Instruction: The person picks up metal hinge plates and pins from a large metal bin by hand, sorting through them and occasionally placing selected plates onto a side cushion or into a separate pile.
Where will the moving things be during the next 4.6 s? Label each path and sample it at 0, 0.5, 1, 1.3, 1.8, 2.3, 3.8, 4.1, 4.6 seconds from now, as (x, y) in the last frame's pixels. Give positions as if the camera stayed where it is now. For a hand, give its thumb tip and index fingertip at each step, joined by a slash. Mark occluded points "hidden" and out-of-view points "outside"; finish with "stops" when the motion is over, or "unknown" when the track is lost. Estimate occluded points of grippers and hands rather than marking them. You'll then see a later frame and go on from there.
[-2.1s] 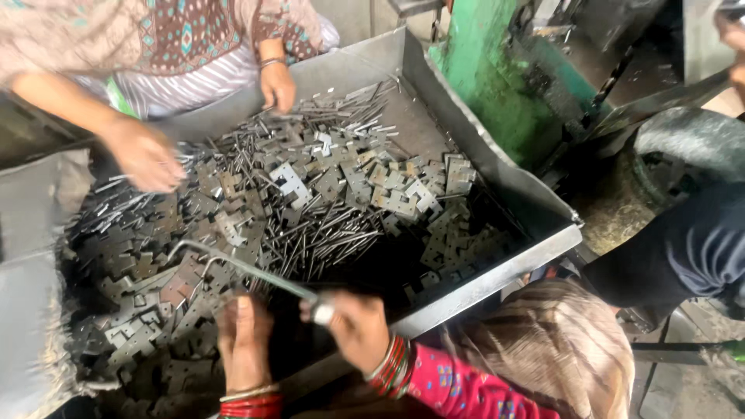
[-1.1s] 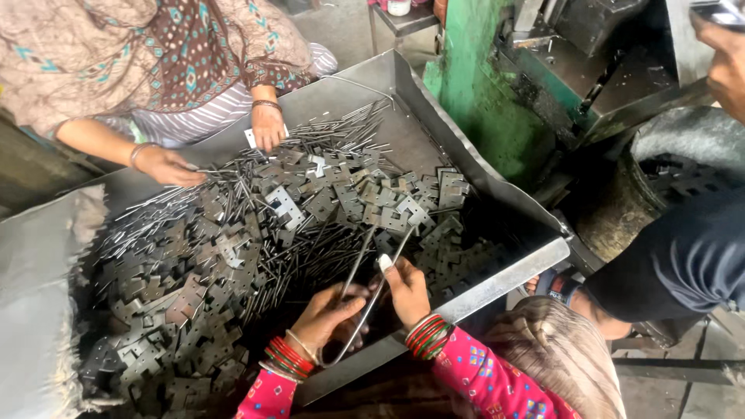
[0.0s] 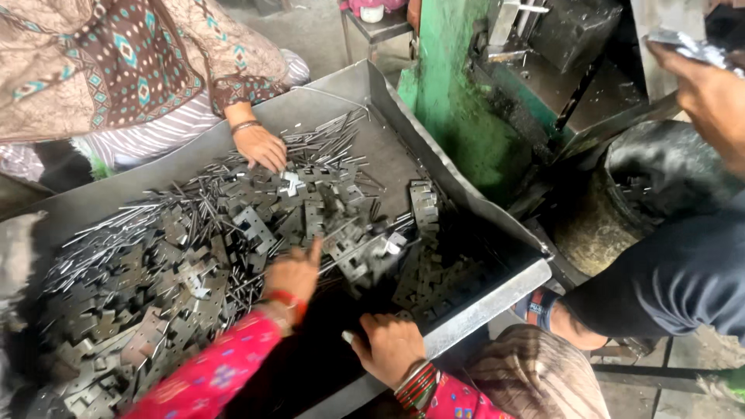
U-shaped metal wire tool: (340, 254) (298, 263) (398, 216) (329, 278) (422, 264) (363, 298) (243, 297) (271, 339) (278, 351)
left hand: (299, 265)/(314, 238) (256, 311)/(267, 257) (392, 235)/(390, 211) (288, 295)/(300, 266) (383, 268)/(407, 245) (338, 303)/(363, 277) (206, 344)/(210, 298) (221, 393)/(231, 347) (256, 380)/(275, 386)
right hand: (353, 339)/(367, 329) (352, 341)/(369, 331) (353, 342)/(365, 333) (352, 346)/(367, 339) (350, 351)/(365, 344) (350, 367)/(361, 357) (352, 317)/(358, 305) (350, 344)/(354, 326) (286, 371)/(286, 365)

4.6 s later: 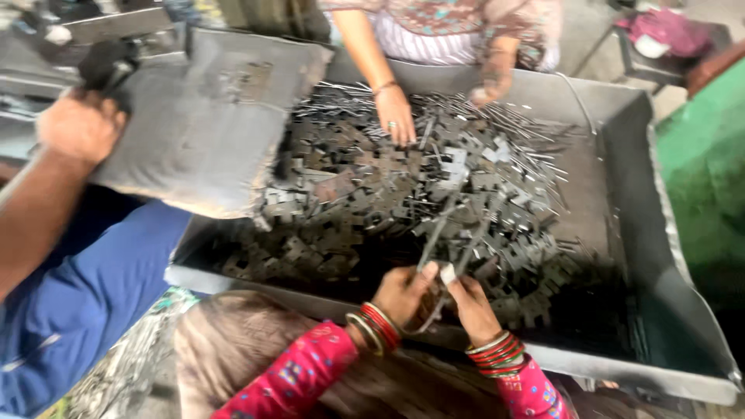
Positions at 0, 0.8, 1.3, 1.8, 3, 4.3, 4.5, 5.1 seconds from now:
U-shaped metal wire tool: (448, 256) (378, 240) (342, 231) hidden (277, 275) stops
metal hinge plates: hidden hidden hidden hidden (494, 241) (409, 237) (337, 165) (198, 155)
left hand: (433, 263)/(431, 278) (282, 205)/(290, 222) (268, 199)/(287, 212) (304, 206)/(309, 214) (396, 247)/(394, 239) (399, 243)/(397, 225) (324, 191)/(332, 170) (372, 229)/(374, 206)
right hand: (446, 274)/(438, 271) (340, 247)/(329, 223) (415, 268)/(407, 220) (362, 269)/(375, 246) (520, 202)/(505, 212) (436, 236)/(419, 237) (425, 251)/(441, 242) (448, 249)/(458, 243)

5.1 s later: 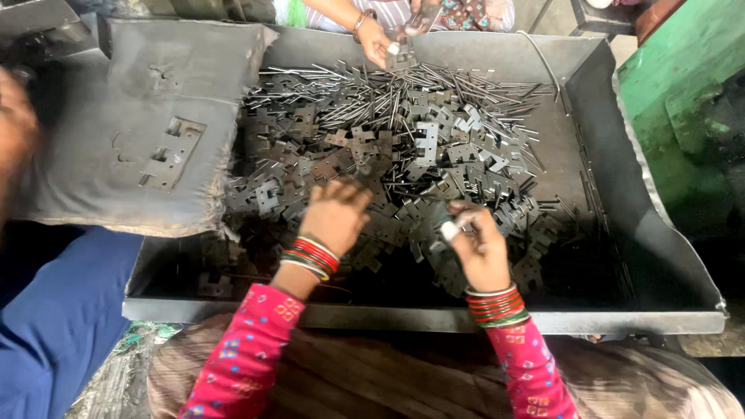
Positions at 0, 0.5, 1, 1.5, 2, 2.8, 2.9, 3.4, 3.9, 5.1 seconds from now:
metal hinge plates: (456, 227) (477, 203) (509, 188) (402, 222) (128, 134) (116, 156) stops
metal hinge plates: hidden hidden hidden hidden hidden hidden hidden (379, 227) (393, 203) (163, 154)
left hand: (367, 217)/(366, 192) (385, 246)/(389, 235) (349, 170)/(353, 175) (398, 233)/(391, 206) (104, 150)/(106, 127) (369, 225)/(370, 221) (367, 224)/(369, 218) (361, 227)/(364, 209) (387, 199)/(390, 195) (370, 233)/(367, 228)
right hand: (450, 232)/(459, 225) (487, 186)/(468, 187) (479, 189)/(480, 184) (416, 222)/(398, 216) (421, 267)/(446, 255) (474, 212)/(474, 206) (448, 229)/(454, 215) (432, 244)/(423, 231) (472, 216)/(460, 216) (465, 256)/(472, 244)

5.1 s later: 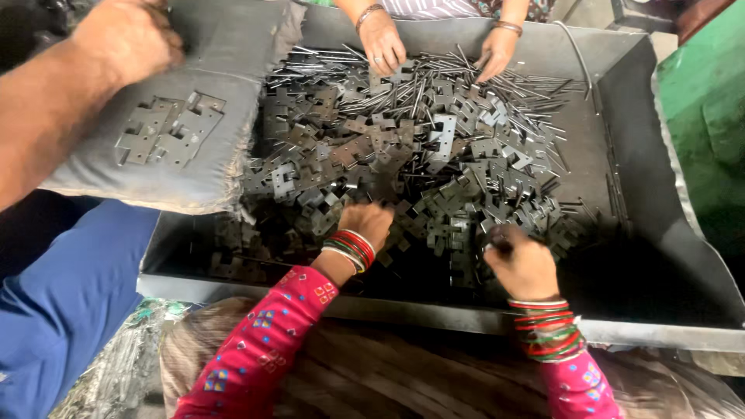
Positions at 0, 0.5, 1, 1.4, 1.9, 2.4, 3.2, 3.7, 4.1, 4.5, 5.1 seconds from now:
metal hinge plates: hidden hidden (398, 201) (399, 196) (435, 220) (442, 210) (208, 102) (188, 126) hidden hidden hidden
metal hinge plates: hidden hidden hidden hidden hidden hidden hidden hidden hidden (404, 194) (433, 216)
left hand: (390, 225)/(387, 219) (389, 244)/(383, 226) (397, 203)/(389, 190) (400, 194)/(392, 185) (447, 229)/(441, 219) (423, 223)/(426, 205) (206, 103)/(187, 72) (408, 233)/(415, 219) (414, 208)/(410, 206) (398, 174)/(392, 183) (444, 225)/(437, 212)
right hand: (487, 255)/(495, 243) (587, 231)/(599, 222) (395, 268)/(415, 268) (417, 276)/(431, 265) (482, 233)/(469, 229) (446, 267)/(465, 247) (459, 260)/(479, 244) (567, 220)/(526, 209) (411, 283)/(417, 262) (408, 275)/(415, 274) (478, 238)/(465, 230)

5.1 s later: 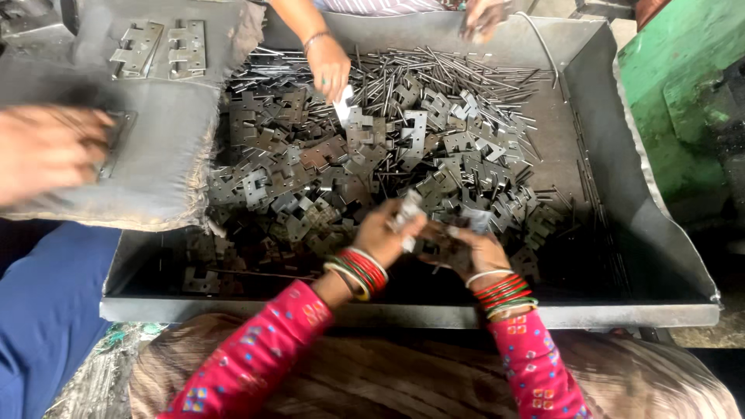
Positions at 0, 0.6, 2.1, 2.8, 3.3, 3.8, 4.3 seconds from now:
metal hinge plates: (406, 213) (252, 90) (128, 138) (128, 138) hidden hidden hidden
metal hinge plates: hidden hidden (357, 172) (406, 201) (297, 117) (134, 136) (134, 136)
left hand: (421, 221)/(413, 208) (239, 136)/(239, 123) (357, 180)/(344, 172) (416, 212)/(406, 201) (284, 153)/(282, 129) (248, 136)/(235, 111) (365, 231)/(366, 223)
right hand: (456, 231)/(443, 224) (426, 242)/(444, 225) (377, 252)/(375, 247) (446, 218)/(432, 212) (411, 248)/(427, 231) (415, 260)/(426, 244) (574, 200)/(556, 191)

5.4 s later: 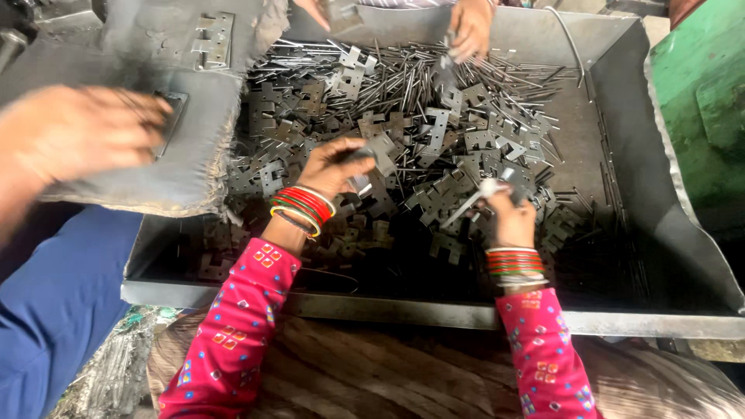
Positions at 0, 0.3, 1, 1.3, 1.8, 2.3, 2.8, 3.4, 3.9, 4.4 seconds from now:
metal hinge plates: (494, 193) (457, 233) (140, 94) (146, 129) stops
metal hinge plates: hidden hidden hidden hidden (521, 233) (508, 231) (495, 230) (428, 228) (430, 210) (310, 103)
left hand: (372, 163)/(370, 146) (427, 201)/(421, 192) (142, 121)/(141, 111) (329, 163)/(324, 151) (362, 217)/(360, 210) (369, 209)/(371, 201) (373, 235)/(380, 204) (436, 242)/(417, 220) (422, 214)/(438, 199) (284, 132)/(293, 113)
right hand: (492, 189)/(487, 185) (474, 212)/(453, 212) (432, 262)/(440, 240) (435, 247)/(442, 231) (559, 205)/(518, 208) (409, 274)/(412, 270) (475, 235)/(469, 230) (443, 218)/(427, 210) (486, 260)/(505, 250) (505, 231)/(515, 224)

